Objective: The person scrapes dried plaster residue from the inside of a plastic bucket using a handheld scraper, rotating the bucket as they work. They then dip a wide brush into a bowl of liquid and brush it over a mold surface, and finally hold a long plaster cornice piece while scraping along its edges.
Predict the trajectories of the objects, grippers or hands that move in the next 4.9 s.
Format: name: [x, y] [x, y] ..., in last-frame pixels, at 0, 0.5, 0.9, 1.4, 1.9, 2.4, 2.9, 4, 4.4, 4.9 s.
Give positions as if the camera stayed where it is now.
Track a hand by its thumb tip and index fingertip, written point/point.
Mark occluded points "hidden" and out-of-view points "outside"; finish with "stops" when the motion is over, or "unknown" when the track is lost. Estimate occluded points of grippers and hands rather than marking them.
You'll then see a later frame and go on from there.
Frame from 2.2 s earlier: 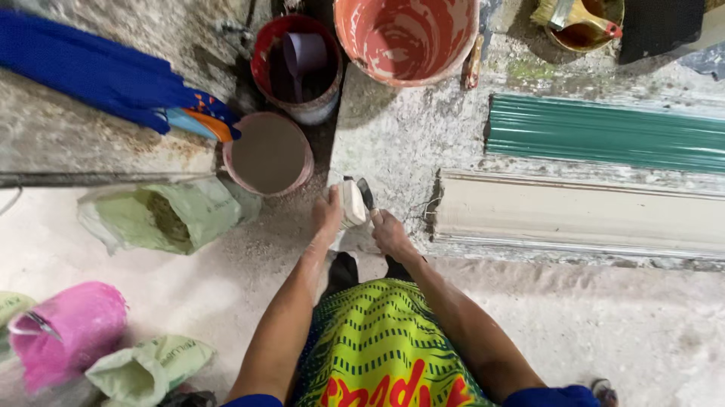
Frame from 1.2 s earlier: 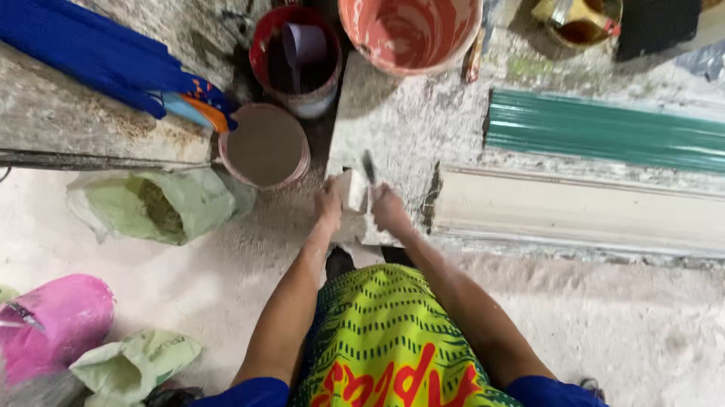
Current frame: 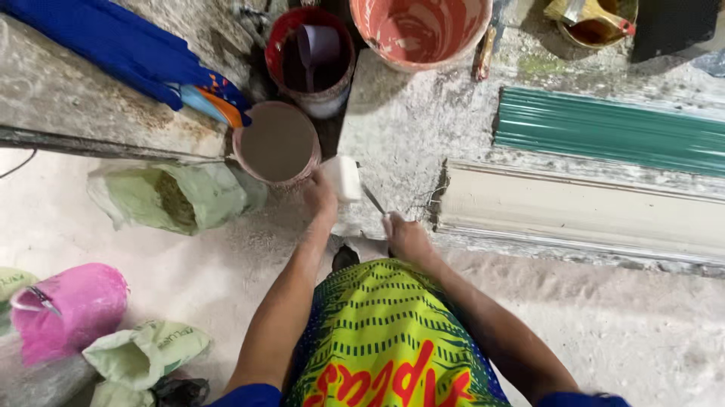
metal hand scraper: [375, 202] [393, 178] [385, 180] [388, 180] [373, 199] [375, 192] [383, 178] [396, 174] [384, 184] [370, 183]
small white plastic scoop: [342, 179] [345, 187] [351, 190] [358, 198] [359, 193] [363, 197] [362, 195] [373, 202] [364, 201] [357, 202]
left hand: [311, 161]/[325, 177] [322, 160]/[326, 169] [330, 164]/[331, 175] [339, 170]/[340, 186] [342, 178]/[342, 180] [354, 185]/[355, 185] [357, 198]/[351, 195] [362, 190]/[356, 178] [371, 224]/[349, 190] [362, 220]/[338, 190]
right hand: [390, 220]/[393, 222] [400, 200]/[399, 209] [400, 192]/[400, 208] [392, 199]/[399, 206] [387, 216]/[394, 219] [388, 208]/[394, 207] [388, 192]/[398, 197] [393, 190]/[391, 195] [389, 200]/[388, 213] [388, 203]/[395, 215]

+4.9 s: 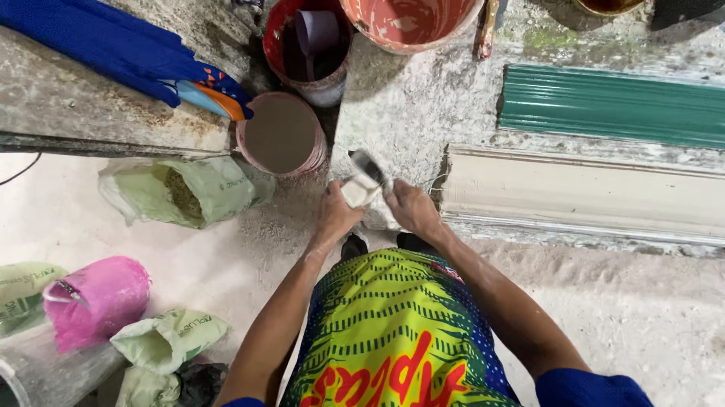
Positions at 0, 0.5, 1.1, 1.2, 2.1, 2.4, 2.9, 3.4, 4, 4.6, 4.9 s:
orange plastic bucket: [411, 16] [411, 16] [411, 16] [411, 16] [411, 16] [411, 16] [411, 16] outside [383, 123] [374, 169] [360, 183]
metal hand scraper: [372, 171] [388, 170] [362, 172] [360, 184] [383, 176] [381, 211] [415, 159] [513, 44] outside [399, 134] [366, 192]
small white plastic scoop: [359, 190] [360, 179] [358, 195] [360, 199] [365, 201] [368, 205] [388, 195] [478, 68] [458, 3] stops
left hand: [365, 208]/[340, 179] [360, 196]/[341, 166] [347, 179]/[348, 172] [348, 180]/[352, 178] [355, 202]/[351, 182] [379, 226]/[345, 178] [389, 221]/[366, 166] [379, 43]/[347, 50] [335, 192]/[329, 182] [357, 188]/[361, 140] [352, 180]/[364, 139]
right hand: [391, 191]/[399, 202] [405, 188]/[411, 199] [370, 189]/[382, 200] [381, 194]/[395, 205] [393, 196]/[400, 193] [398, 227]/[399, 220] [401, 198]/[413, 198] [490, 76]/[497, 79] [472, 13]/[468, 27] [392, 165]/[398, 145] [369, 195]/[371, 206]

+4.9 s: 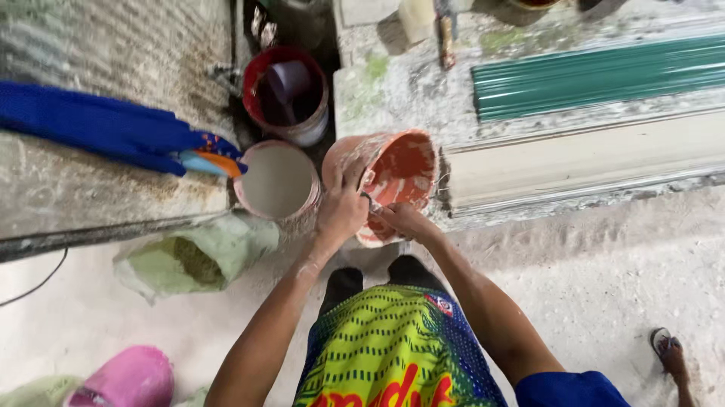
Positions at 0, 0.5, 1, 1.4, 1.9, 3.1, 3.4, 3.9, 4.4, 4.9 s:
orange plastic bucket: [382, 184] [404, 195] [408, 201] [406, 207] [407, 205] [403, 205] [396, 208] [372, 214] [353, 202] [369, 216]
metal hand scraper: [373, 205] [366, 211] [360, 217] [354, 223] [356, 224] [374, 218] hidden hidden hidden [357, 200]
left hand: [361, 193]/[364, 154] [388, 198]/[392, 157] [366, 217]/[370, 169] [362, 227]/[359, 184] [361, 230]/[361, 184] [369, 225]/[361, 185] [356, 241]/[345, 202] [347, 259]/[310, 231] [327, 241]/[315, 239] [317, 233]/[301, 214]
right hand: [377, 206]/[380, 217] [374, 218]/[371, 210] [362, 211]/[368, 202] [350, 237]/[340, 223] [355, 232]/[361, 231] [373, 237]/[359, 222] [389, 205]/[391, 192] [381, 207]/[379, 191] [366, 197]/[366, 178] [376, 212]/[370, 192]

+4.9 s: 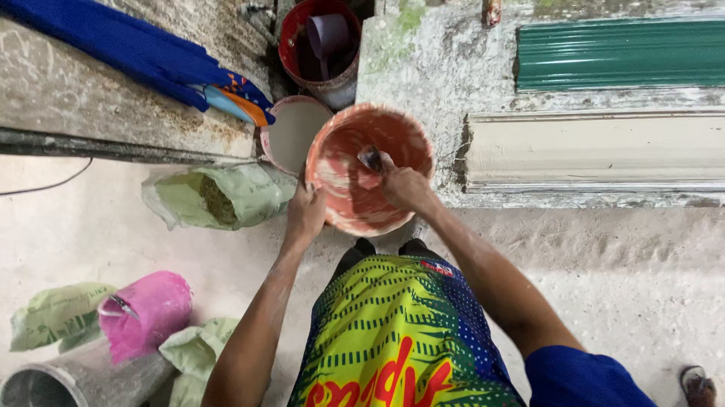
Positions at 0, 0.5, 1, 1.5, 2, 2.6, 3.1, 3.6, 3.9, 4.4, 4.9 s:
orange plastic bucket: [369, 168] [407, 161] [415, 154] [433, 159] [433, 165] [439, 175] [439, 172] [443, 168] [448, 169] stops
metal hand scraper: [374, 162] [391, 158] [399, 167] [424, 161] [422, 155] [423, 186] [430, 167] [425, 159] [440, 165] [431, 160] [436, 171]
left hand: [323, 185]/[312, 164] [363, 194]/[373, 203] [375, 185]/[373, 179] [383, 195]/[380, 179] [387, 192]/[373, 177] [388, 179]/[369, 153] [395, 208]/[389, 196] [394, 194]/[379, 182] [394, 182]/[379, 162] [395, 184]/[386, 167] [395, 188]/[392, 173]
right hand: [391, 177]/[389, 156] [376, 175]/[401, 160] [391, 176]/[409, 170] [415, 174]/[427, 172] [414, 180]/[426, 176] [421, 192]/[429, 191] [424, 171]/[431, 178] [410, 175]/[429, 169] [416, 185]/[442, 180] [423, 182]/[430, 180] [428, 183]/[435, 176]

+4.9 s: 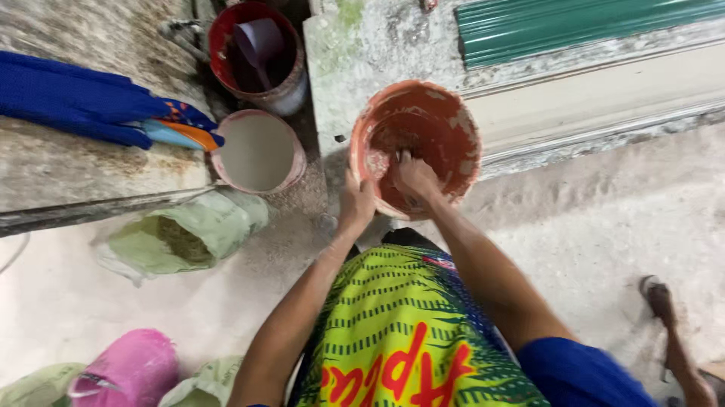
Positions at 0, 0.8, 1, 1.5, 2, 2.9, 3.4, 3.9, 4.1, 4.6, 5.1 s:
orange plastic bucket: [416, 149] [412, 152] [411, 153] [388, 161] [369, 154] [348, 155] [337, 158] [343, 155] [339, 157] [333, 160] [328, 154]
metal hand scraper: [400, 155] [388, 162] [376, 168] [350, 179] hidden hidden [328, 187] [381, 135] [332, 203] [316, 182] [343, 158]
left hand: [367, 179]/[360, 166] [365, 181]/[355, 170] [361, 180]/[352, 168] [346, 200]/[327, 178] [332, 196]/[309, 171] [327, 207]/[311, 193] [326, 205]/[310, 196] [326, 191]/[304, 179] [325, 201]/[314, 194] [325, 208]/[292, 184] [334, 208]/[324, 197]
right hand: [396, 168]/[401, 159] [384, 171]/[394, 164] [375, 185]/[381, 180] [358, 190]/[358, 181] [363, 169]/[365, 159] [352, 173]/[370, 141] [338, 200]/[337, 185] [358, 160]/[365, 158] [323, 182]/[322, 176] [322, 197]/[321, 185] [342, 184]/[339, 166]

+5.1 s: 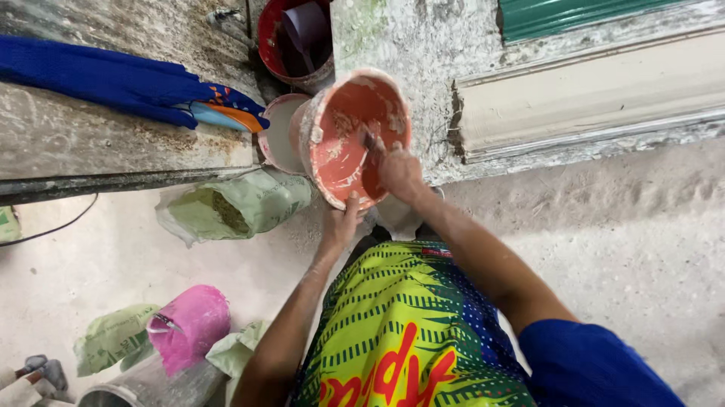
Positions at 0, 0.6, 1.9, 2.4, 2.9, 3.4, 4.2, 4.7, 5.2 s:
orange plastic bucket: [353, 139] [369, 138] [375, 134] [372, 131] [372, 132] [374, 137] [355, 157] [362, 146] [372, 128]
metal hand scraper: [373, 144] [369, 187] [436, 118] [405, 157] [391, 187] [395, 171] [402, 144] [394, 166] [390, 181]
left hand: [355, 194]/[349, 182] [351, 190]/[323, 168] [368, 179]/[337, 157] [351, 188]/[339, 168] [358, 188]/[344, 174] [356, 187]/[329, 166] [332, 197]/[314, 185] [372, 192]/[330, 169] [362, 176]/[326, 162]
right hand: [370, 170]/[369, 151] [387, 193]/[387, 193] [445, 147]/[456, 140] [409, 181]/[420, 175] [411, 203]/[413, 198] [406, 198]/[419, 189] [410, 168]/[417, 165] [403, 187]/[411, 185] [403, 190]/[405, 189]

